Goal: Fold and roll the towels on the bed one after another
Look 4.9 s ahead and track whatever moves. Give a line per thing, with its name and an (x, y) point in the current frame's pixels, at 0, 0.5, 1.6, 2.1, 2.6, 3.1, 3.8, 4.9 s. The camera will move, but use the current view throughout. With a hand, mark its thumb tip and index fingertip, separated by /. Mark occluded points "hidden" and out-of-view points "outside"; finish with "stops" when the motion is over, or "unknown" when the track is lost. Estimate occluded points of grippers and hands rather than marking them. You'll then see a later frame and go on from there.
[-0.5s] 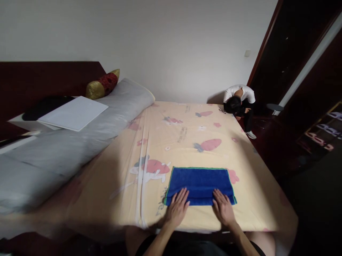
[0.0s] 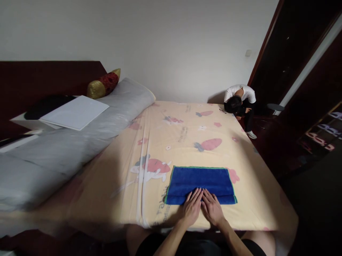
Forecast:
left hand: (198, 203)/(203, 192) (174, 203)/(177, 193) (173, 200)/(178, 199) (193, 201)/(199, 193) (175, 196)/(175, 186) (171, 205)/(177, 195) (198, 194)/(202, 184) (174, 188)/(175, 179)
right hand: (203, 203)/(200, 193) (231, 206)/(228, 194) (228, 200)/(224, 199) (210, 201)/(203, 193) (224, 197)/(225, 187) (228, 205)/(224, 195) (205, 193)/(201, 184) (227, 188)/(227, 179)

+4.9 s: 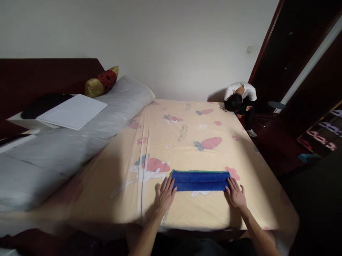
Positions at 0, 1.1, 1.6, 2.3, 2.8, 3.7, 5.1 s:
blue towel with green trim: (200, 181) (200, 189) (200, 188) (199, 188) (200, 188) (201, 186) (199, 190)
left hand: (174, 188)/(175, 178) (171, 191)/(176, 191) (193, 194)/(196, 184) (175, 185)/(177, 181) (191, 195)/(195, 184) (173, 194)/(180, 185) (182, 196)/(182, 183)
right hand: (227, 187)/(227, 178) (229, 192)/(227, 192) (210, 195)/(206, 184) (224, 189)/(221, 183) (212, 194)/(208, 185) (231, 195)/(224, 185) (218, 195)/(214, 185)

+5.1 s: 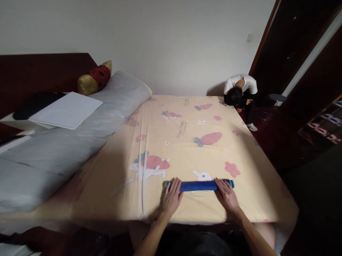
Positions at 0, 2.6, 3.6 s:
blue towel with green trim: (199, 186) (302, 175) (263, 175)
left hand: (183, 192)/(182, 180) (207, 207)/(209, 195) (204, 205)/(208, 195)
right hand: (218, 191)/(214, 181) (321, 166)/(328, 154) (278, 196)/(283, 197)

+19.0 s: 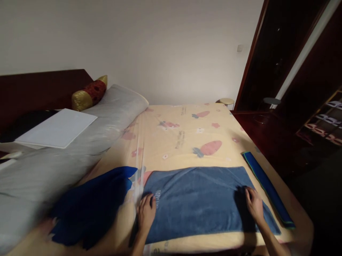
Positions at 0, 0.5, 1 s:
left hand: (154, 198)/(155, 195) (155, 176)/(156, 173) (175, 173)/(174, 166)
right hand: (243, 190)/(244, 189) (242, 170)/(243, 169) (223, 170)/(223, 164)

